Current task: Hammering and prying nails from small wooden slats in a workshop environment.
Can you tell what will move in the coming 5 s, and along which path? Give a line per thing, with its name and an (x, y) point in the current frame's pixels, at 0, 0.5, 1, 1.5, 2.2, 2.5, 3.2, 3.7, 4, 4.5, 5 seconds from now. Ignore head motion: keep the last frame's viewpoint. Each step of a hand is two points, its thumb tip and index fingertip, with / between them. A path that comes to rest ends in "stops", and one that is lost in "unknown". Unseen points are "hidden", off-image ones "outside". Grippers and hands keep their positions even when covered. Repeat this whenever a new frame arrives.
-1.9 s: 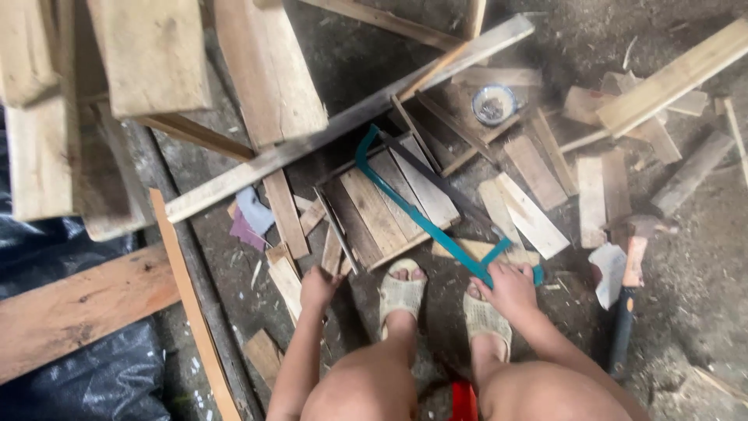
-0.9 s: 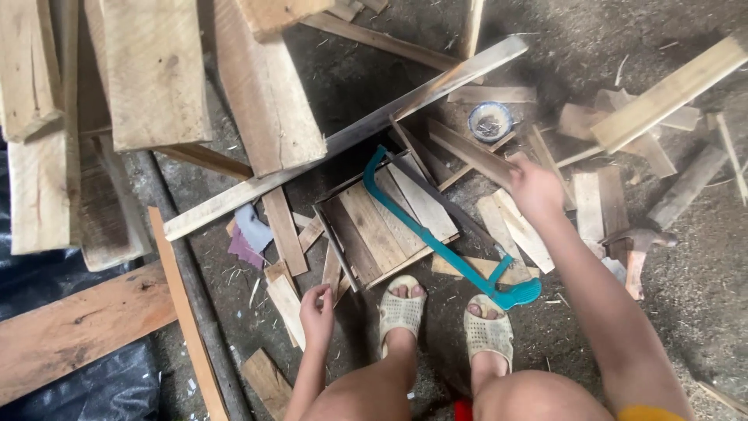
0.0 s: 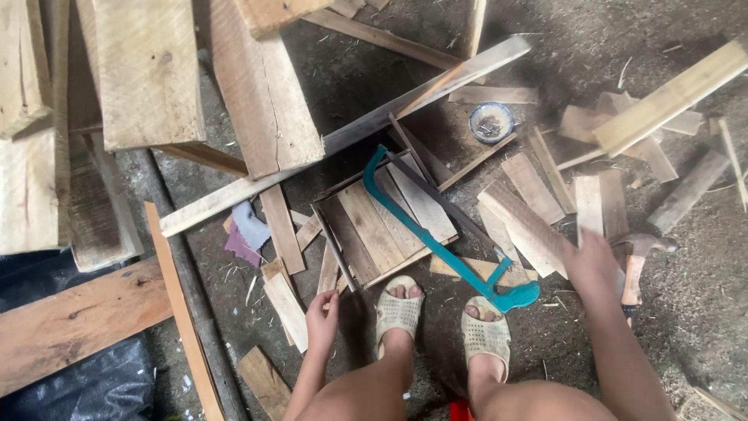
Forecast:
three-sided wooden frame: (428, 145) (428, 145) (435, 113) (426, 201) (377, 246) (383, 257) (387, 256) stops
left hand: (335, 298)/(337, 294) (335, 302)/(337, 299) (330, 303)/(333, 299) (331, 292)/(334, 283) (392, 344)/(337, 255) (391, 321)/(355, 259) (388, 329)/(371, 275) (386, 315)/(372, 278) (372, 296)/(367, 276) (392, 317)/(359, 285) (387, 321)/(357, 287)
right hand: (563, 241)/(584, 231) (457, 181)/(450, 168) (457, 171)/(454, 162) (446, 251)/(443, 241) (404, 297)/(403, 296) (404, 282)/(416, 290) (416, 279)/(418, 279) (418, 276)/(419, 277) (411, 276)/(411, 276) stops

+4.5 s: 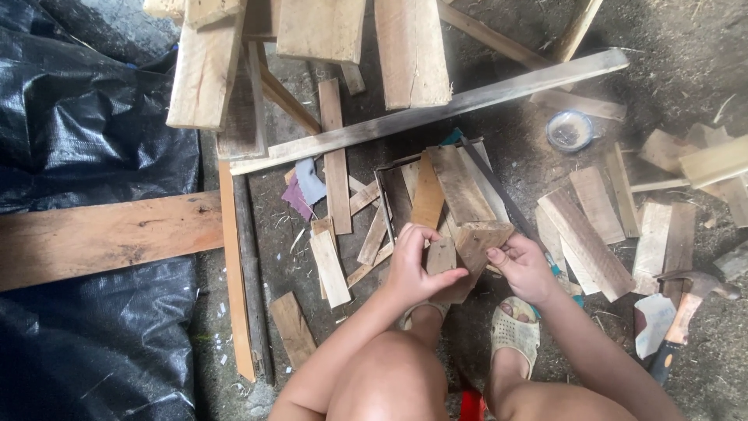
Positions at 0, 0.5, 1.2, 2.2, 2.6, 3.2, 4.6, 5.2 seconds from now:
three-sided wooden frame: (463, 218) (463, 219) (461, 219) (489, 213) (542, 202) (601, 200) (550, 199) (550, 199)
small wooden slat with nails: (441, 257) (437, 259) (432, 253) (419, 253) (403, 259) (406, 242) (422, 267) (431, 245)
left hand: (468, 275)/(437, 241) (462, 278)/(434, 243) (435, 262)/(439, 245) (447, 264)/(415, 234) (435, 255)/(420, 234) (413, 240)/(411, 244) (428, 265)/(432, 254) (436, 249)/(440, 239)
right hand: (484, 247)/(480, 247) (483, 253)/(477, 250) (477, 252)/(477, 252) (529, 247)/(527, 239) (600, 233)/(586, 218) (648, 223)/(640, 210) (651, 342)/(659, 350) (656, 335)/(664, 353)

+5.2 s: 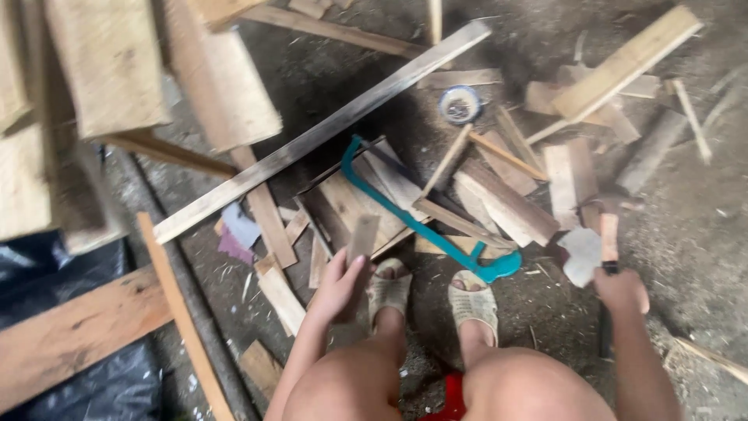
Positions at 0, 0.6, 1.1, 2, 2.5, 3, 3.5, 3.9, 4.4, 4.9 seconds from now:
claw hammer: (609, 260) (506, 253) (439, 240) (436, 257) (439, 262) (443, 268) (447, 268) (449, 276) (449, 276) (454, 283)
small wooden slat with nails: (356, 257) (355, 243) (362, 225) (352, 247) (352, 254) (349, 263) (353, 263) (356, 265) (366, 266) (352, 268)
left hand: (360, 260)/(365, 249) (358, 255)/(358, 238) (364, 254)/(356, 232) (358, 260)/(354, 242) (363, 271)/(359, 253) (351, 281)/(352, 256) (350, 281)/(353, 260) (361, 280)/(356, 266) (372, 283)/(368, 266) (350, 288)/(351, 267)
right hand: (598, 273)/(611, 288) (503, 278)/(505, 285) (446, 270)/(442, 248) (447, 283)/(440, 265) (448, 287)/(445, 267) (455, 297)/(450, 287) (460, 296)/(455, 282) (461, 300)/(451, 282) (457, 300)/(450, 286) (467, 309)/(460, 296)

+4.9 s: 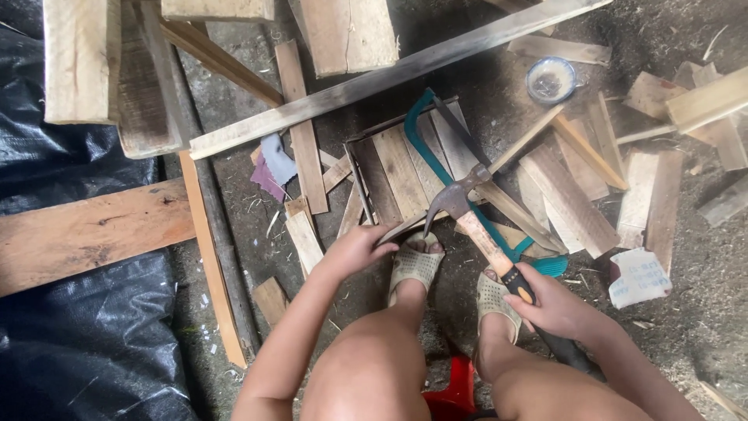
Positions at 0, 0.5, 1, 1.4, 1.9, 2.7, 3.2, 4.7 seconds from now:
claw hammer: (505, 268) (490, 272) (494, 271) (488, 268) (497, 271) (509, 272) (510, 281) (509, 298)
small wooden slat with nails: (400, 229) (387, 239) (393, 246) (396, 246) (401, 245) (406, 245) (407, 248) (418, 244)
left hand: (395, 250)/(398, 228) (380, 253)/(373, 251) (395, 259)/(391, 245) (398, 261)/(392, 254) (398, 262)/(401, 252) (397, 265)/(399, 244) (413, 276)/(406, 252) (414, 262)/(409, 243)
right hand: (515, 298)/(508, 282) (504, 305)/(499, 293) (505, 307)/(494, 281) (498, 303)/(493, 286) (514, 291)/(508, 262) (533, 277)/(531, 265) (530, 295)/(538, 281) (506, 315)/(505, 309)

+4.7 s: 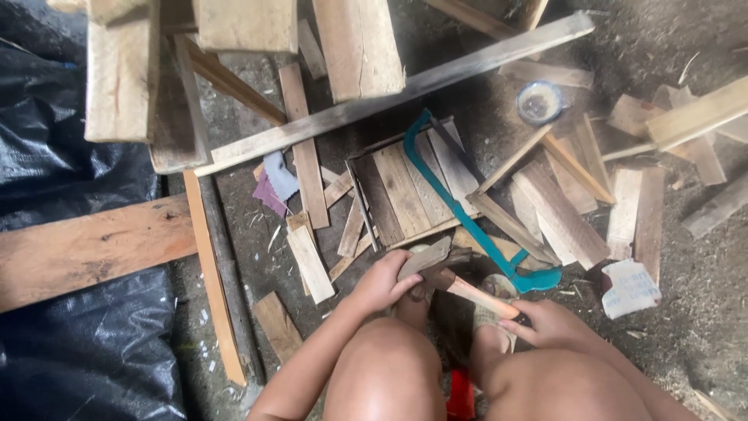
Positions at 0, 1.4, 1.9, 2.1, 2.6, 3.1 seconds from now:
claw hammer: (510, 311) (510, 300) (511, 299) (514, 301) (520, 305) (499, 331)
small wooden slat with nails: (421, 260) (396, 210) (391, 214) stops
left hand: (419, 277)/(413, 259) (411, 211)/(391, 204) (456, 242)/(460, 239) (452, 249)/(454, 248) (473, 236)/(469, 234) (536, 120)/(534, 119)
right hand: (507, 328)/(506, 322) (504, 313)/(513, 314) (509, 315)/(516, 313) (511, 317)/(522, 316) (523, 321)/(525, 315) (541, 361)/(537, 356)

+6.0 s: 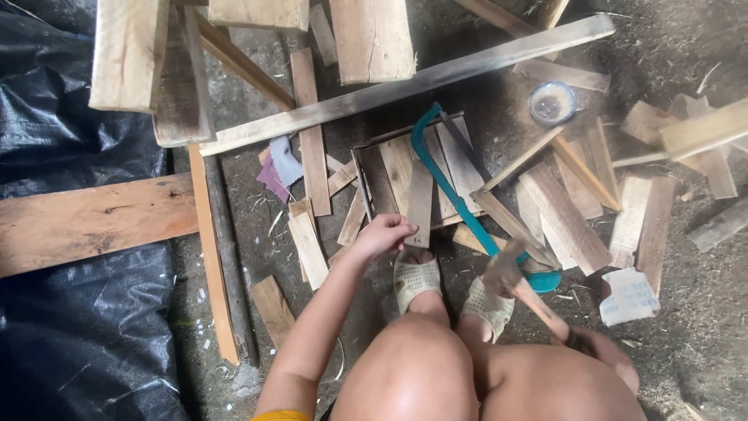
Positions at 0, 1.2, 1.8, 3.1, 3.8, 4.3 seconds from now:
claw hammer: (559, 327) (537, 270) (529, 280) (538, 288) stops
small wooden slat with nails: (418, 205) (425, 209) (408, 199) (449, 227) (460, 252) (459, 256)
left hand: (414, 228)/(406, 236) (422, 225)/(424, 235) (420, 223)/(420, 231) (444, 241)/(434, 234) (458, 267)/(447, 262) (452, 272)/(442, 262)
right hand: (571, 408)/(590, 391) (544, 273)/(553, 274) (523, 291)/(543, 277) (544, 302)/(555, 298) (555, 293)/(556, 304) (555, 295)/(555, 305)

